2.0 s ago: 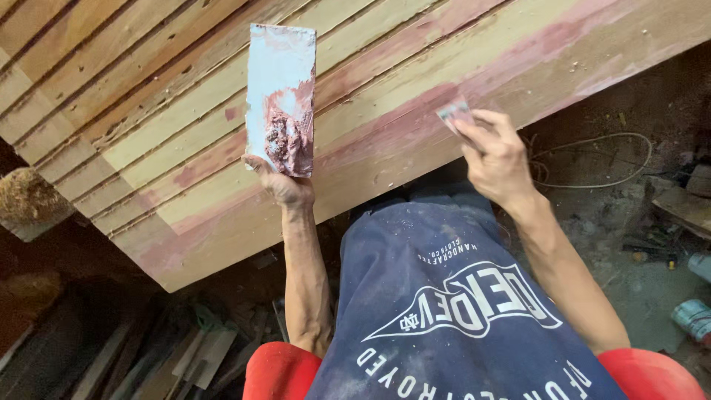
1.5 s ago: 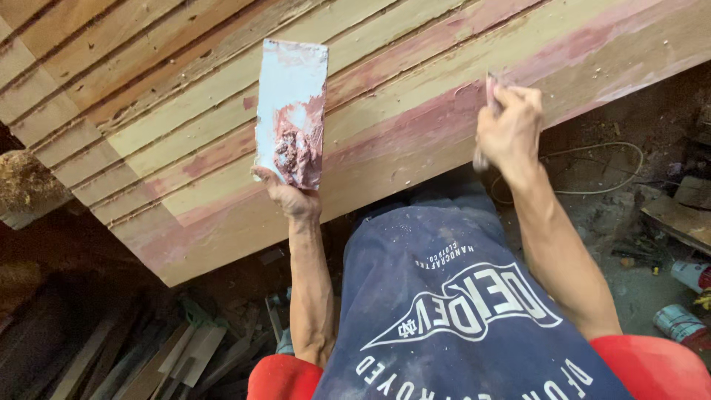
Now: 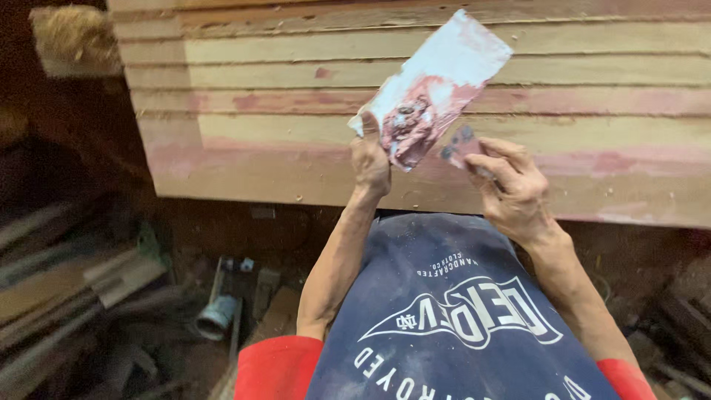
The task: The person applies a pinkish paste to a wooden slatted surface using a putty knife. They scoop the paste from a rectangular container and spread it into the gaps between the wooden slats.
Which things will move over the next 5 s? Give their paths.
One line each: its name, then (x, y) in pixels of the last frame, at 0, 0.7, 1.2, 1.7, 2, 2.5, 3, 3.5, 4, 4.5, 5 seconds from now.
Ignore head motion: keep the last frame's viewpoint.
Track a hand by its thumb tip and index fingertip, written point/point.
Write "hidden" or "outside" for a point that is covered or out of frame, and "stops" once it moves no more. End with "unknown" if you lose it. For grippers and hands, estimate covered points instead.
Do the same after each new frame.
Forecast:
pale blue rectangular palette with pink putty: (433, 91) (354, 91) (376, 86) (387, 81) (403, 82) (361, 122) (363, 135) (359, 138) (394, 134) (415, 105) (411, 74)
putty knife: (471, 157) (516, 144) (540, 162) (517, 156) (486, 183) (670, 147) (603, 102) (577, 95) (665, 104) (670, 102) (648, 87)
left hand: (363, 115)/(390, 106) (299, 137)/(320, 115) (318, 110)/(341, 89) (328, 99)/(353, 81) (344, 110)/(366, 88) (318, 166)/(334, 136) (326, 179)/(337, 150) (323, 182)/(334, 153) (352, 173)/(369, 146) (372, 149)/(385, 121) (370, 119)/(379, 97)
right hand: (472, 169)/(472, 155) (513, 153)/(511, 136) (535, 156)/(543, 149) (525, 154)/(527, 147) (488, 174)/(485, 164) (665, 156)/(671, 134) (598, 105)/(618, 95) (575, 91)/(580, 84) (633, 114)/(648, 107) (664, 107)/(680, 82) (634, 99)/(640, 87)

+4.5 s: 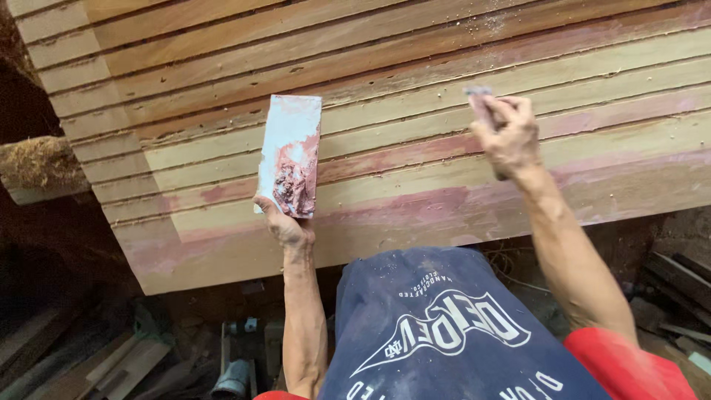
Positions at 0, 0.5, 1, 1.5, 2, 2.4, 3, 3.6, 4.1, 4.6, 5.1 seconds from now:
pale blue rectangular palette with pink putty: (290, 154) (286, 129) (287, 127) (272, 96) (264, 88) (264, 86) (264, 87) (272, 89) (273, 87) (270, 89) (261, 87)
putty knife: (487, 118) (470, 108) (476, 106) (504, 109) (515, 115) (533, 104) (433, 110) (451, 135) (503, 93) (542, 88) (447, 128)
left hand: (254, 199)/(270, 171) (252, 173)/(267, 151) (252, 171)/(266, 150) (237, 145)/(250, 121) (227, 131)/(242, 115) (227, 129)/(240, 121) (229, 130)/(244, 122) (238, 137)/(253, 122) (237, 137)/(249, 123) (237, 137)/(247, 132) (228, 130)/(239, 119)
right hand: (482, 122)/(489, 101) (464, 119)/(465, 108) (474, 115)/(470, 105) (503, 121)/(501, 105) (514, 122)/(517, 108) (534, 95)/(543, 89) (440, 102)/(439, 106) (445, 137)/(447, 120) (491, 104)/(481, 102) (543, 98)/(530, 89) (445, 125)/(451, 112)

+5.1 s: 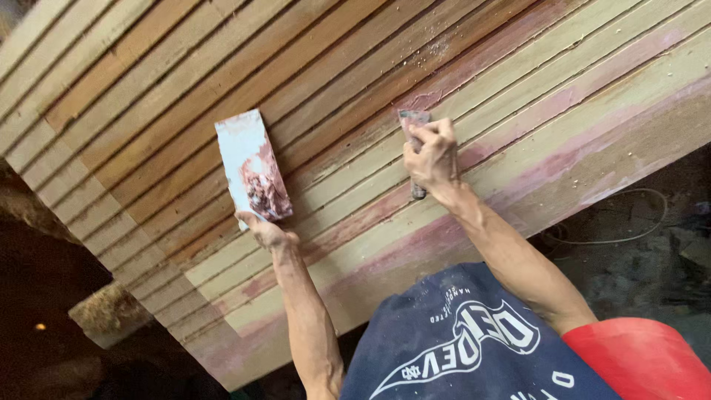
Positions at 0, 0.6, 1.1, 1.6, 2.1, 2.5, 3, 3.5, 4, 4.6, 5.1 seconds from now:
pale blue rectangular palette with pink putty: (253, 168) (250, 159) (259, 199) (271, 165) (296, 176) (284, 170) (285, 192) (293, 194) stops
putty knife: (417, 142) (362, 143) (481, 69) (353, 151) (352, 209) (337, 204) (422, 135) (425, 130) (408, 144) (392, 134) (385, 155)
left hand: (236, 213)/(246, 199) (233, 203)/(242, 187) (233, 245)/(241, 214) (256, 211)/(267, 187) (258, 228)/(279, 197) (252, 224)/(281, 204) (250, 243)/(271, 216) (260, 240)/(277, 215) (259, 244)/(276, 216) (263, 249)/(279, 223) (265, 249)/(281, 223)
right hand: (413, 140)/(415, 127) (368, 132)/(371, 134) (440, 74)/(437, 69) (349, 159)/(338, 136) (362, 216)/(351, 212) (356, 206)/(338, 207) (422, 145)/(417, 127) (420, 130)/(426, 125) (400, 137)/(401, 136) (388, 136)/(381, 128) (381, 157)/(369, 149)

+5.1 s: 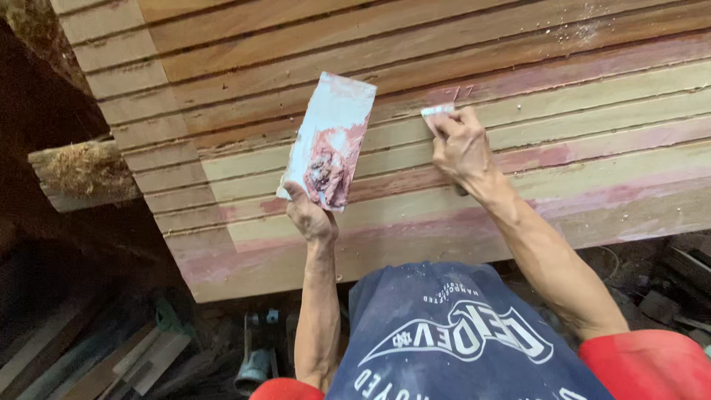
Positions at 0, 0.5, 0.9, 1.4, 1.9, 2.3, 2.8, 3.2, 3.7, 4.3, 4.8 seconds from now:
pale blue rectangular palette with pink putty: (330, 141) (316, 147) (315, 150) (322, 145) (310, 133) (310, 157) (320, 164) (327, 149) (316, 148) (342, 134) (374, 111)
putty knife: (444, 133) (507, 96) (555, 87) (527, 107) (413, 128) (532, 101) (546, 102) (478, 107) (597, 99) (578, 85) (390, 167)
left hand: (284, 186)/(303, 161) (273, 190)/(291, 162) (271, 189)/(289, 160) (275, 179)/(291, 151) (259, 169)/(277, 143) (265, 193)/(279, 164) (278, 202)/(293, 177) (283, 183)/(297, 158) (274, 182)/(287, 158) (309, 172)/(316, 147) (309, 149)/(339, 128)
right hand: (440, 133)/(431, 120) (487, 108)/(481, 99) (567, 100)/(547, 81) (542, 92)/(543, 94) (421, 121)/(426, 124) (527, 115)/(525, 96) (558, 89)/(554, 83) (485, 93)/(484, 95) (596, 110)/(589, 87) (583, 77)/(580, 72) (386, 182)/(384, 172)

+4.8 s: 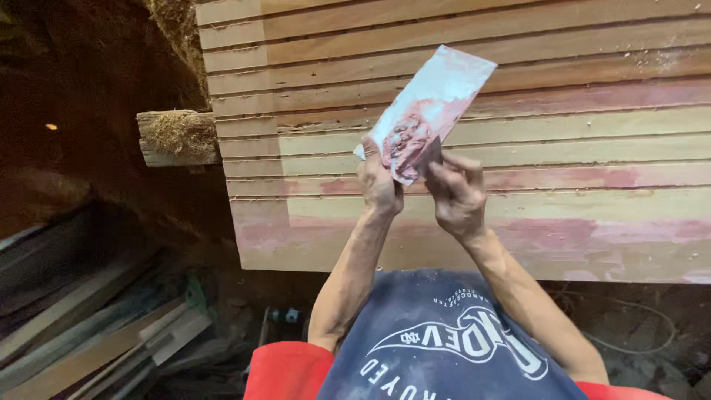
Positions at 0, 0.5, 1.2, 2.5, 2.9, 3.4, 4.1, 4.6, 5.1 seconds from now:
pale blue rectangular palette with pink putty: (428, 113) (377, 140) (340, 153) (354, 143) (336, 153) (333, 148) (313, 145) (313, 152) (310, 154)
putty knife: (435, 164) (407, 173) (544, 156) (509, 156) (513, 137) (516, 160) (469, 156) (516, 144) (475, 145)
left hand: (362, 139)/(392, 127) (321, 156)/(345, 166) (315, 185)/(304, 164) (301, 172)/(323, 152) (288, 183)/(311, 164) (282, 174)/(308, 156) (262, 174)/(290, 156) (264, 180)/(291, 163) (261, 186)/(285, 165)
right hand: (430, 180)/(430, 168) (436, 186)/(410, 179) (538, 165)/(542, 147) (508, 153)/(509, 138) (508, 152)/(507, 134) (512, 154)/(512, 143) (464, 158)/(464, 147) (514, 138)/(518, 133) (471, 152)/(468, 137)

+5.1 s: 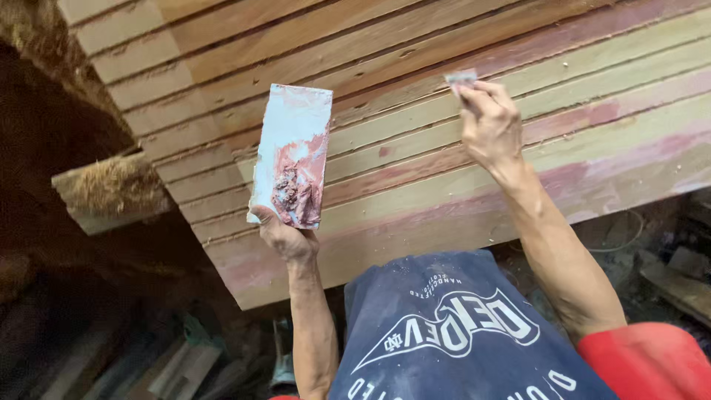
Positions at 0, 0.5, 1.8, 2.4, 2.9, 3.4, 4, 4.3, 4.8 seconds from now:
pale blue rectangular palette with pink putty: (292, 156) (284, 187) (316, 206) (393, 120) (323, 162) (253, 185) (257, 180) (262, 181) (263, 183)
putty knife: (468, 96) (467, 83) (519, 11) (434, 168) (357, 215) (405, 134) (391, 146) (378, 153) (354, 165)
left hand: (252, 209)/(265, 176) (251, 238)/(267, 204) (299, 263)/(300, 226) (337, 169)/(358, 140) (281, 210)/(307, 188) (212, 236)/(237, 206) (212, 230)/(240, 202) (219, 231)/(245, 205) (222, 233)/(248, 206)
right hand: (465, 104)/(458, 88) (465, 95)/(456, 88) (490, 46)/(487, 33) (437, 179)/(432, 168) (378, 224)/(357, 220) (403, 142)/(402, 124) (389, 157)/(389, 138) (376, 160)/(374, 141) (346, 165)/(345, 147)

